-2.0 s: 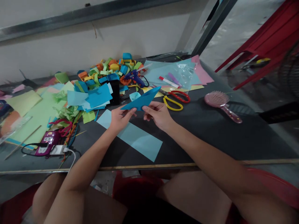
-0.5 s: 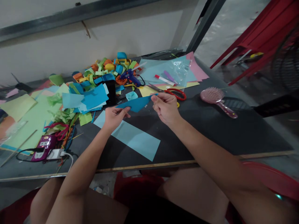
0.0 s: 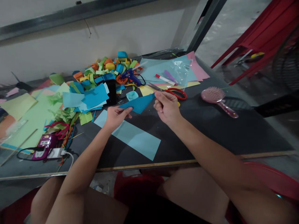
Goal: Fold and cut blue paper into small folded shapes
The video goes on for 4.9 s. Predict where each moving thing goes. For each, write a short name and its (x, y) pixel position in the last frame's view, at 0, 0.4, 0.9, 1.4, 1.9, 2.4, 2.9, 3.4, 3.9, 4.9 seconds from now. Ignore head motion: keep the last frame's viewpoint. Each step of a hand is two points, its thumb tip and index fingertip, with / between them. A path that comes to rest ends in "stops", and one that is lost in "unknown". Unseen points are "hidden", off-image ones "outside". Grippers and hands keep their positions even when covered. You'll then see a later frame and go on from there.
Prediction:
blue folded paper triangle: (138, 104) (136, 104) (135, 101) (134, 108) (133, 109) (131, 106) (130, 104) (131, 108) (131, 102) (136, 111)
left hand: (132, 107)/(131, 116) (131, 107)/(130, 115) (128, 112)/(131, 107) (121, 102)/(125, 98) (130, 104)/(130, 109) (127, 102)/(128, 106) (132, 108)/(130, 117) (118, 99)/(122, 104) (127, 103)/(127, 107) (131, 107)/(127, 116)
right hand: (155, 92)/(153, 95) (154, 94)/(153, 94) (145, 99)/(139, 105) (135, 110)/(140, 116) (132, 116)/(138, 124) (131, 119)/(140, 125) (132, 118)/(140, 125) (133, 120)/(140, 126) (133, 115)/(138, 122) (139, 107)/(139, 108)

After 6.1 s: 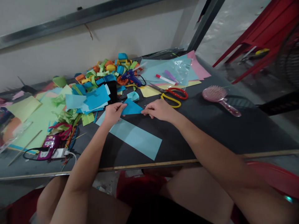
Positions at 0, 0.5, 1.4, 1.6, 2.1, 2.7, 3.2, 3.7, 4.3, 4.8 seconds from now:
blue folded paper triangle: (131, 108) (131, 109) (129, 108) (127, 107) (132, 104) (133, 108) (132, 103) (134, 102) (132, 104) (133, 105)
left hand: (126, 104)/(124, 112) (127, 109)/(119, 116) (124, 107)/(120, 114) (123, 106)/(118, 113) (105, 96)/(123, 101) (131, 110)/(130, 112) (134, 110)/(129, 117) (138, 112)/(135, 113) (139, 114)/(137, 118) (138, 115)/(137, 119)
right hand: (140, 111)/(145, 117) (141, 109)/(141, 111) (140, 110)/(142, 114) (139, 110)/(140, 111) (137, 107)/(141, 111) (142, 96)/(143, 113) (142, 101)/(144, 105) (136, 110)/(143, 113) (138, 106)/(141, 113) (145, 103)/(145, 95)

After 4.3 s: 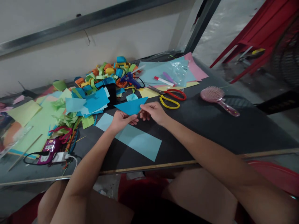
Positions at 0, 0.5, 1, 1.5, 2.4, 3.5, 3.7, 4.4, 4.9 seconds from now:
blue folded paper triangle: (132, 106) (132, 108) (134, 109) (134, 106) (132, 105) (130, 104) (135, 109) (136, 110) (138, 111)
left hand: (139, 116)/(137, 120) (138, 117)/(137, 121) (138, 119)/(137, 123) (137, 115)/(138, 120) (136, 113)/(136, 120) (133, 109)/(134, 121) (126, 106)/(126, 118) (131, 111)/(129, 118) (133, 116)/(136, 113)
right hand: (138, 108)/(141, 115) (145, 105)/(145, 98) (146, 104)/(150, 101) (148, 103)/(152, 101) (139, 108)/(144, 112) (137, 113)/(133, 112) (139, 108)/(137, 109) (140, 107)/(138, 106) (139, 111)/(137, 110)

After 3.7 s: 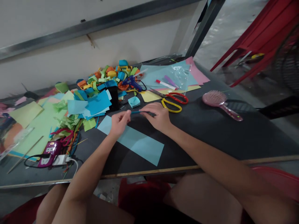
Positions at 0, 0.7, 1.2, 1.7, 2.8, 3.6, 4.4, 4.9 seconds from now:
left hand: (129, 109)/(129, 121) (134, 114)/(131, 121) (136, 119)/(139, 117) (137, 122)/(141, 120) (131, 112)/(130, 117) (136, 112)/(134, 121) (137, 118)/(138, 115) (136, 119)/(137, 117)
right hand: (142, 112)/(139, 112) (143, 110)/(141, 110) (142, 115)/(140, 114) (143, 117)/(143, 120) (157, 104)/(156, 104) (151, 102)/(142, 101) (140, 115)/(140, 117) (141, 115)/(140, 116)

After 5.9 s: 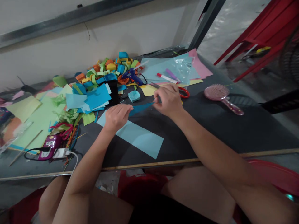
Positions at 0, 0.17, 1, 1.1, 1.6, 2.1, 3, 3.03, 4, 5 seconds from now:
blue folded paper triangle: (140, 108) (138, 106) (136, 108) (138, 103) (139, 99) (141, 96) (141, 96) (141, 96) (141, 102) (143, 111)
left hand: (131, 110)/(132, 109) (129, 108)/(130, 108) (133, 105)/(128, 113) (131, 105)/(127, 115) (129, 106)/(126, 114) (127, 106)/(129, 101) (123, 105)/(127, 100) (123, 105)/(127, 101) (126, 107)/(127, 105) (139, 112)/(137, 117)
right hand: (155, 99)/(154, 100) (157, 97)/(154, 98) (144, 100)/(143, 103) (146, 97)/(145, 101) (148, 95)/(148, 98) (150, 93)/(149, 96) (150, 93)/(148, 96) (150, 93)/(148, 96) (149, 94)/(147, 98) (145, 99)/(146, 108)

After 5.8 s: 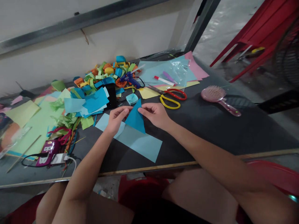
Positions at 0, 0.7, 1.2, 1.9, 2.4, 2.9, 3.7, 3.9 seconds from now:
blue folded paper triangle: (136, 118) (137, 124) (138, 124) (141, 124) (138, 120) (130, 116) (123, 113) (122, 113)
left hand: (130, 109)/(133, 110) (135, 112)/(136, 112) (136, 113)/(137, 113) (144, 122)/(139, 125) (141, 117)/(137, 120) (128, 106)/(128, 111) (112, 102)/(111, 106) (111, 103)/(111, 106)
right hand: (138, 110)/(140, 114) (146, 104)/(142, 102) (145, 107)/(141, 105) (146, 105)/(142, 105) (147, 98)/(143, 102) (132, 123)/(140, 128) (133, 120)/(136, 124) (132, 120)/(134, 128)

